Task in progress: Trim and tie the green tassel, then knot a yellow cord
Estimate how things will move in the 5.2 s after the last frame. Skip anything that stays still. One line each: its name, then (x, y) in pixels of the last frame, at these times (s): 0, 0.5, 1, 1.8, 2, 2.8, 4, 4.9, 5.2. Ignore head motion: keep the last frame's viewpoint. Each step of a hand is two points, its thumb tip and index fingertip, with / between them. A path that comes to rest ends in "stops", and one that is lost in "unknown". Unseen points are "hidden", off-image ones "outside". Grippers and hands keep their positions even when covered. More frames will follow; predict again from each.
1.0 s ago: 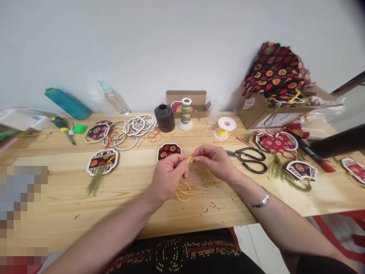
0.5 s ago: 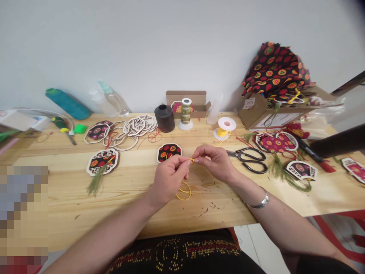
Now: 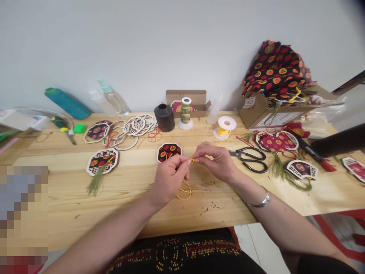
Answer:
yellow cord: (187, 181) (187, 181) (187, 181) (188, 183) (188, 183) (187, 183) (186, 182) (186, 185) (191, 164)
left hand: (189, 161)/(192, 168) (190, 162)/(192, 169) (189, 160)/(192, 169) (190, 159)/(192, 168) (191, 161)/(192, 169) (191, 161)/(196, 162) (192, 162)/(196, 162) (192, 161)/(199, 164) (194, 163)/(197, 168)
right hand: (194, 158)/(192, 161) (193, 160)/(194, 162) (194, 159)/(195, 160) (198, 148)/(195, 157) (194, 156)/(193, 159) (198, 149)/(202, 155) (196, 155)/(199, 159) (197, 154)/(200, 157) (202, 146)/(205, 151)

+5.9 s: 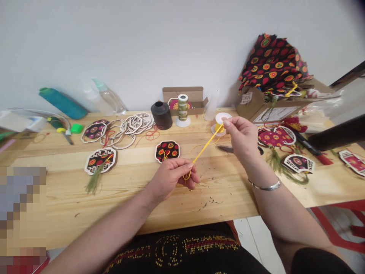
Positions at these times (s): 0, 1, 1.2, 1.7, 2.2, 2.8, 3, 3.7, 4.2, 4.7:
yellow cord: (200, 153) (185, 160) (181, 169) (177, 174) (176, 176) (174, 175) (174, 175) (176, 180) (173, 169) (174, 158)
black scissors: (230, 150) (230, 150) (230, 150) (240, 150) (239, 151) (236, 176) (211, 182) (210, 174) (254, 163) (239, 142)
left hand: (195, 165)/(196, 172) (157, 145)/(173, 143) (175, 152)/(179, 145) (184, 153)/(185, 143) (186, 154)/(188, 151) (180, 150)/(181, 149) (179, 149)/(180, 149) (186, 156)/(189, 158) (179, 150)/(180, 150) (173, 151)/(174, 147)
right hand: (222, 120)/(225, 125) (202, 153)/(204, 158) (204, 150)/(204, 154) (253, 158)/(243, 154) (250, 154)/(240, 147) (243, 184)/(211, 176) (228, 168)/(195, 195) (224, 159)/(196, 183) (249, 164)/(260, 172) (242, 144)/(248, 144)

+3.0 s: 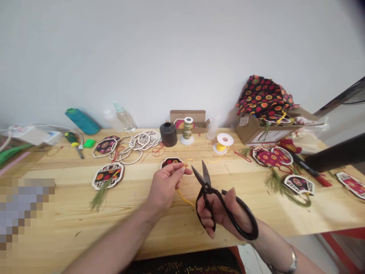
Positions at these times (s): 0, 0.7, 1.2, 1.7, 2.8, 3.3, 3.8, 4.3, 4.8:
yellow cord: (180, 192) (182, 198) (181, 186) (183, 175) (194, 190) (179, 180) (178, 193) (181, 194) (181, 189)
black scissors: (218, 199) (217, 192) (256, 183) (240, 161) (245, 171) stops
white spool of yellow cord: (223, 144) (223, 144) (223, 144) (223, 144) (223, 144) (223, 144) (223, 144) (223, 144) (226, 136)
left hand: (186, 167)/(186, 166) (192, 173)/(195, 176) (186, 168)/(187, 167) (182, 168)/(182, 164) (193, 168)/(193, 166) (177, 161)/(179, 160) (175, 161)/(178, 162) (182, 164)/(184, 166) (188, 170)/(190, 165)
right hand: (232, 187)/(201, 214) (228, 178)/(202, 201) (251, 183)/(263, 192) (244, 163)/(249, 163) (181, 177)/(189, 185) (197, 157)/(192, 155) (194, 163)/(191, 166) (213, 147)/(207, 139) (226, 133)/(226, 131)

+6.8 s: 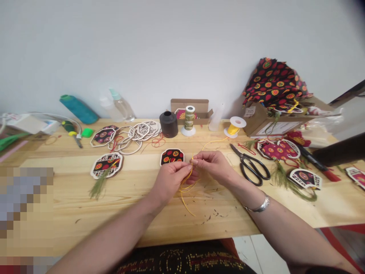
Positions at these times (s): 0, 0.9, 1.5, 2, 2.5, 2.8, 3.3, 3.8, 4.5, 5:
left hand: (196, 166)/(198, 168) (194, 164)/(196, 167) (193, 163)/(193, 166) (193, 166)/(193, 166) (192, 164)/(192, 163) (193, 164)/(195, 165) (194, 165)/(194, 167) (193, 166)/(193, 168) (192, 164)/(192, 165) (191, 166)/(190, 165)

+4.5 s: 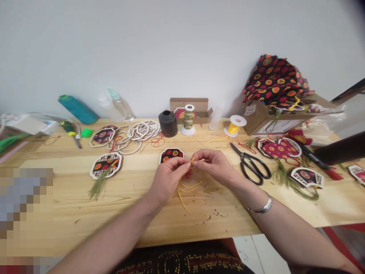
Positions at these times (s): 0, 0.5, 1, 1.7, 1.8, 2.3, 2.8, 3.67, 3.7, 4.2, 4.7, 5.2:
left hand: (192, 163)/(191, 165) (190, 165)/(190, 164) (194, 164)/(191, 162) (190, 162)/(191, 162) (191, 163)/(193, 164) (194, 168)/(198, 165) (195, 168)/(197, 176) (190, 162)/(192, 165) (190, 162)/(192, 165) (189, 160)/(190, 161) stops
right hand: (191, 164)/(193, 163) (193, 164)/(196, 163) (192, 166)/(192, 168) (192, 164)/(193, 167) (194, 159)/(193, 160) (192, 161)/(198, 165) (196, 158)/(200, 162) (189, 168)/(190, 170) (190, 167)/(191, 170) (191, 166)/(191, 169) (190, 166)/(193, 170) (192, 163)/(193, 166)

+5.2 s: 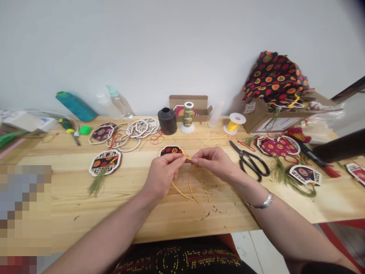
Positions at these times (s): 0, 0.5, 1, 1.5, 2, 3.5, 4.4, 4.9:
yellow cord: (190, 178) (192, 176) (192, 176) (192, 177) (193, 173) (192, 176) (193, 162) (195, 173)
left hand: (188, 157)/(188, 158) (187, 157)/(188, 158) (187, 156)/(186, 157) (190, 161)/(192, 161) (193, 166)/(194, 167) (194, 166)/(195, 169) (193, 164)/(194, 159) (195, 164)/(195, 166)
right hand: (191, 160)/(192, 163) (193, 158)/(195, 162) (193, 160)/(193, 161) (191, 160)/(188, 157) (192, 161)/(194, 164) (196, 154)/(198, 156) (193, 160)/(194, 161) (192, 163)/(195, 164)

